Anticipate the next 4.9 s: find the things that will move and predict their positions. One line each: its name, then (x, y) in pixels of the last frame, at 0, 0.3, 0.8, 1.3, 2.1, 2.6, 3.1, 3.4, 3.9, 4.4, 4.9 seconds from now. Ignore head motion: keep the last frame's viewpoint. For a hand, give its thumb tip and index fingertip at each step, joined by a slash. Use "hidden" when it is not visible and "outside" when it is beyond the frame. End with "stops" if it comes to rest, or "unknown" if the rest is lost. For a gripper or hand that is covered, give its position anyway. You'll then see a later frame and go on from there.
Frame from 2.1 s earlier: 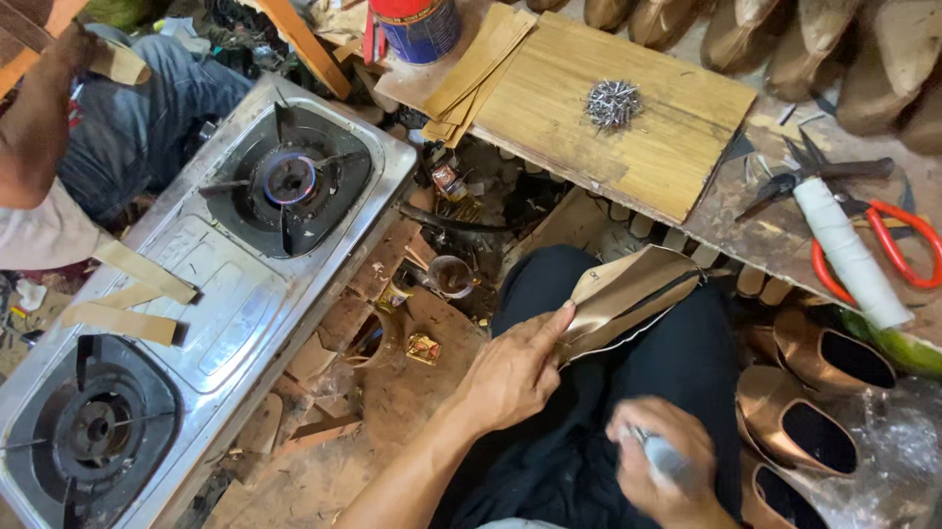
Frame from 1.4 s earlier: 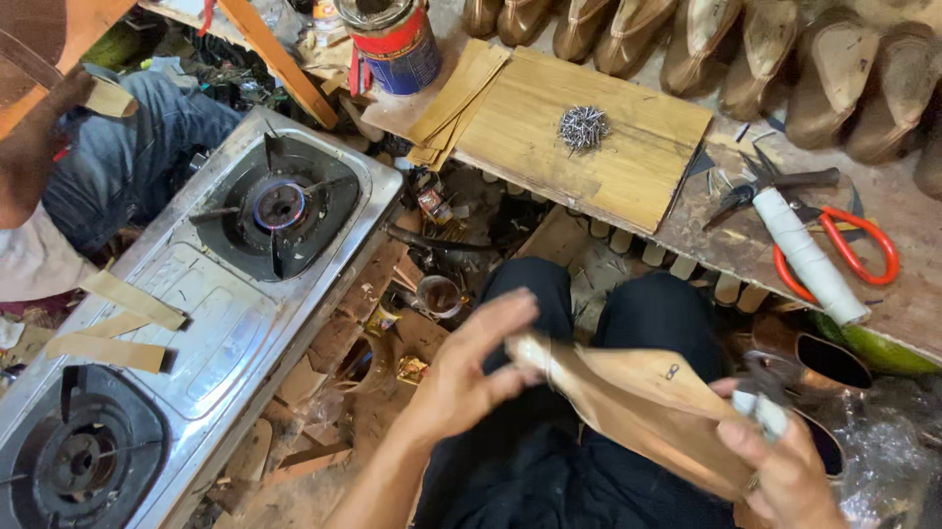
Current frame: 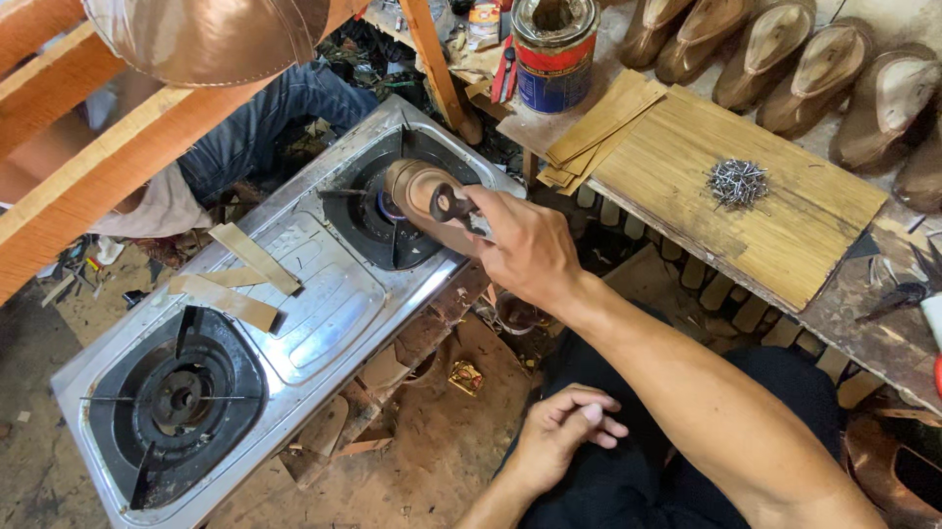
bronze shoe on a last: (431, 206) (540, 371) outside outside outside outside outside outside outside outside outside
pincers with white-wrapped handles: (459, 210) (663, 345) outside outside (799, 309) (768, 517) outside outside outside outside outside
left hand: (592, 402)/(609, 393) (502, 411)/(473, 319) outside/(756, 463) outside/(780, 523) (733, 527)/(728, 461) (731, 517)/(707, 429) outside/(746, 461) (731, 504)/(735, 453) outside/(754, 473) outside/(770, 479) (745, 516)/(756, 473)
right hand: (470, 228)/(467, 190) (631, 372)/(624, 324) outside outside (813, 337)/(801, 334) outside outside/(789, 513) outside/(771, 517) outside/(799, 524) outside/(794, 521) outside/(793, 512)

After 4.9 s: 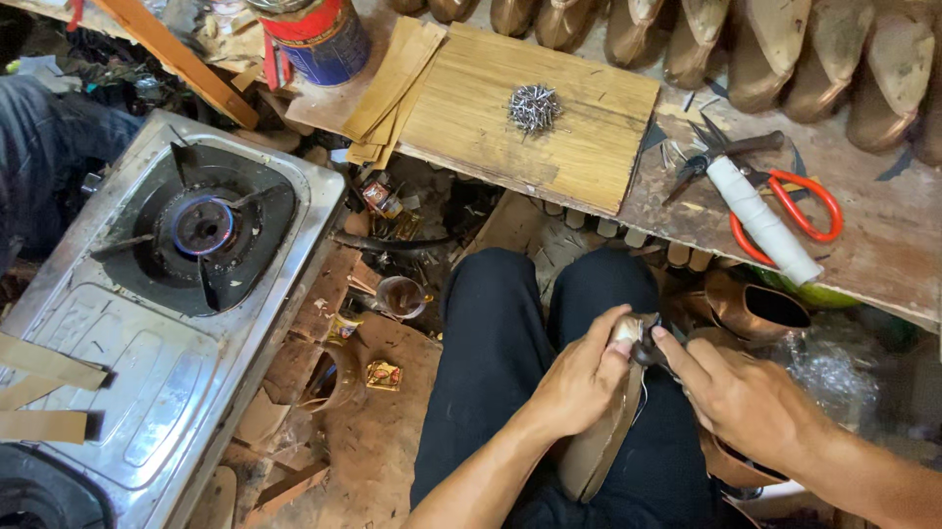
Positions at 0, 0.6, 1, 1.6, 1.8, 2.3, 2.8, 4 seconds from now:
bronze shoe on a last: (605, 411) (635, 426) (641, 437) (647, 444) (637, 443) (629, 435) (619, 432) (632, 446)
pincers with white-wrapped handles: (655, 357) (680, 343) (699, 334) (704, 391) (693, 382) (694, 377) (685, 383) (686, 402)
left hand: (617, 345)/(621, 305) (636, 373)/(648, 325) (647, 386)/(655, 336) (665, 396)/(663, 337) (653, 392)/(655, 336) (652, 384)/(648, 333) (640, 369)/(642, 329) (652, 383)/(652, 346)
right hand: (694, 385)/(656, 325) (668, 360)/(670, 307) (689, 362)/(693, 321) (751, 430)/(732, 405) (754, 415)/(701, 368) (723, 408)/(691, 371) (724, 414)/(691, 348) (693, 429)/(694, 367)

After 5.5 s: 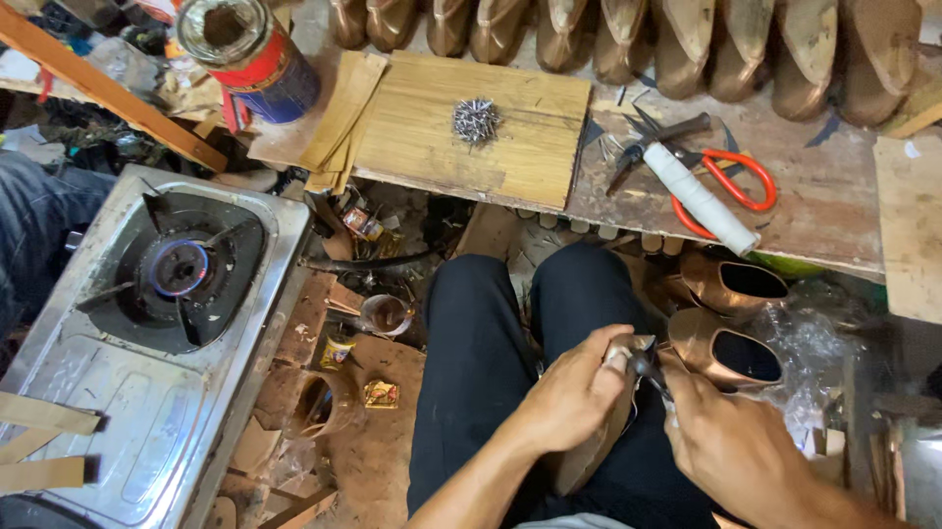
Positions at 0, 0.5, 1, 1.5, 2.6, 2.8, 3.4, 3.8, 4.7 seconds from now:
bronze shoe on a last: (603, 416) (606, 426) (606, 438) (610, 456) (590, 370) (572, 344) (575, 340) (579, 346) (587, 352)
pincers with white-wrapped handles: (655, 382) (659, 400) (652, 413) (637, 434) hidden hidden hidden hidden hidden
hammer with white-wrapped handle: (692, 191) (692, 191) (692, 191) (692, 191) (689, 159) (706, 148) (802, 289) (779, 345) (630, 298)
left hand: (617, 361)/(622, 326) (611, 376)/(611, 341) (613, 406)/(616, 347) (601, 420)/(611, 370) (571, 277)/(585, 285) (528, 248)/(577, 264) (515, 245)/(576, 259) (514, 246)/(580, 257) (520, 244)/(589, 253)
right hand: (670, 412)/(666, 350) (662, 435)/(661, 423) (652, 437)/(656, 403) (651, 467)/(650, 428) (704, 176)/(709, 139) (723, 148)/(742, 122) (712, 294)/(696, 284) (696, 329)/(677, 325) (631, 331)/(639, 297)

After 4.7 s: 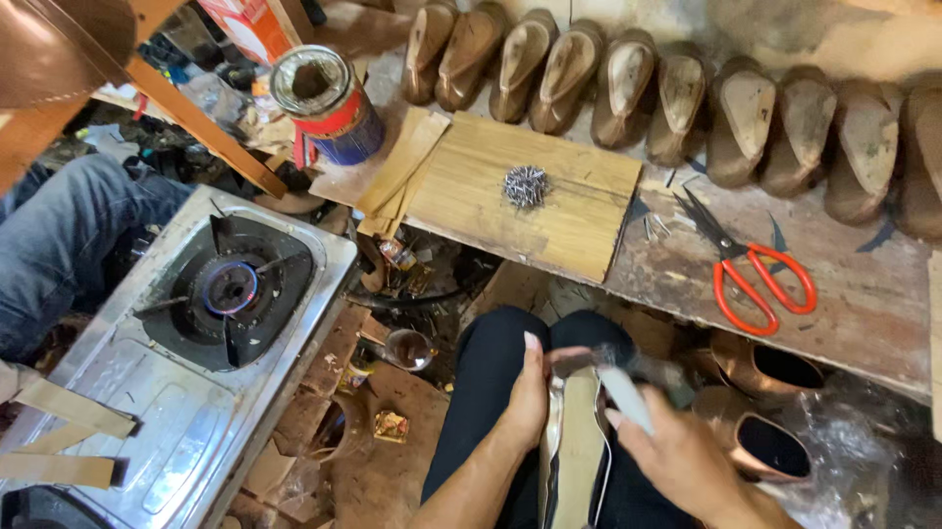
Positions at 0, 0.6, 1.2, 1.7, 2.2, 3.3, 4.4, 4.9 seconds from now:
bronze shoe on a last: (575, 448) (581, 452) (587, 455) (587, 454) (590, 486) (551, 468) (547, 472) outside
pincers with white-wrapped handles: hidden hidden hidden hidden hidden (699, 500) (665, 471) outside
hammer with white-wrapped handle: (626, 397) (690, 514) (713, 445) (816, 460) (879, 364) outside stops
left hand: (526, 334)/(590, 350) (519, 337)/(596, 353) (531, 333)/(603, 349) (537, 338)/(601, 352) (598, 408)/(597, 377) (549, 449)/(520, 383) (543, 439)/(504, 359) outside/(645, 478)
right hand: (620, 436)/(632, 401) (643, 482)/(636, 433) (667, 465)/(665, 415) (736, 467)/(738, 420) (838, 375)/(880, 337) (602, 491)/(593, 464) (655, 501)/(637, 469) outside

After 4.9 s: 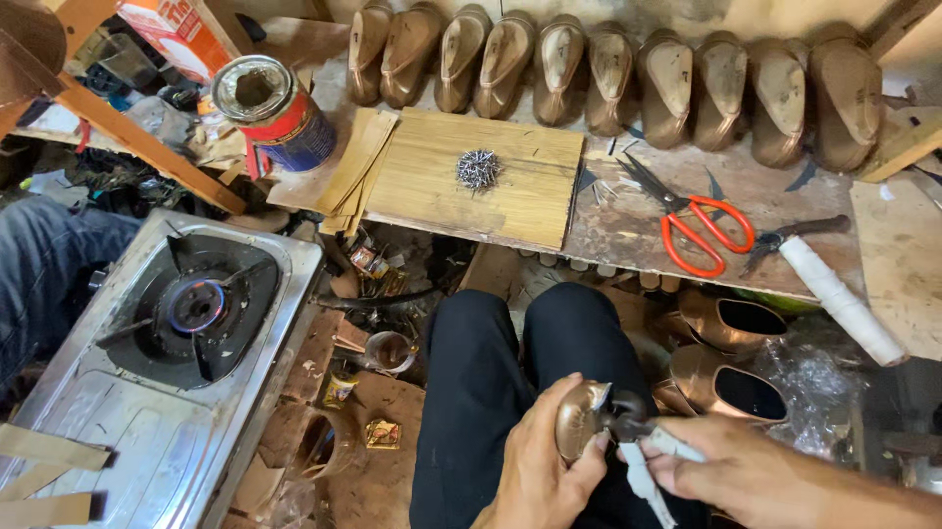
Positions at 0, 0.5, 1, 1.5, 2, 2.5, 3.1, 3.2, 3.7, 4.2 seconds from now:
bronze shoe on a last: (583, 422) (590, 430) (564, 404) (532, 370) (553, 397) (528, 392) (565, 409) (550, 417) stops
pincers with white-wrapped handles: (643, 448) (654, 422) (632, 406) (592, 366) (611, 389) (561, 417) (620, 402) (608, 409) (609, 426) (615, 414)
left hand: (601, 444)/(575, 378) (604, 451)/(582, 385) (593, 416)/(550, 353) (504, 371)/(517, 313) (535, 405)/(543, 339) (504, 380)/(520, 340) (572, 446)/(547, 350) (545, 440)/(538, 343) (545, 419)/(538, 360) (549, 426)/(548, 343)
right hand: (661, 472)/(660, 473) (691, 460)/(646, 404) (660, 441)/(626, 366) (614, 395)/(574, 334) (682, 424)/(611, 346) (581, 432)/(555, 361) (680, 436)/(618, 366) (643, 428)/(579, 360) (617, 458)/(600, 424) (636, 423)/(576, 357)

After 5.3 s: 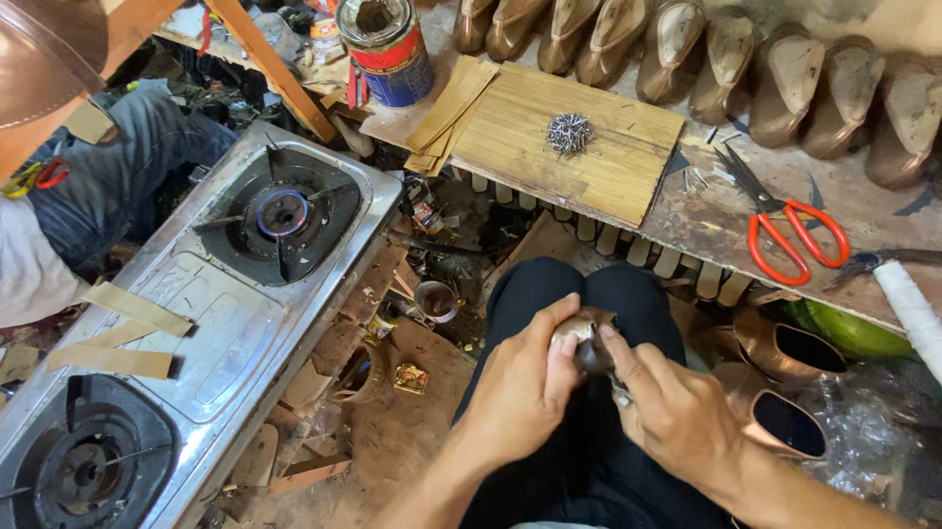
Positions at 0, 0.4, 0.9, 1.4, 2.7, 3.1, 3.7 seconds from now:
bronze shoe on a last: (586, 341) (602, 359) (593, 355) (597, 372) (599, 397) (599, 399) (591, 401)
pincers with white-wrapped handles: (611, 378) (645, 392) (627, 392) (613, 409) (597, 465) (602, 477) (593, 486)
left hand: (566, 341)/(573, 298) (582, 367)/(587, 319) (572, 357)/(576, 320) (573, 373)/(577, 335) (568, 442)/(574, 394) (580, 446)/(581, 401) (566, 454)/(563, 421)
right hand: (621, 392)/(605, 330) (671, 411)/(636, 344) (643, 423)/(611, 338) (621, 435)/(605, 352) (608, 493)/(602, 414) (614, 499)/(612, 430) (601, 510)/(597, 445)

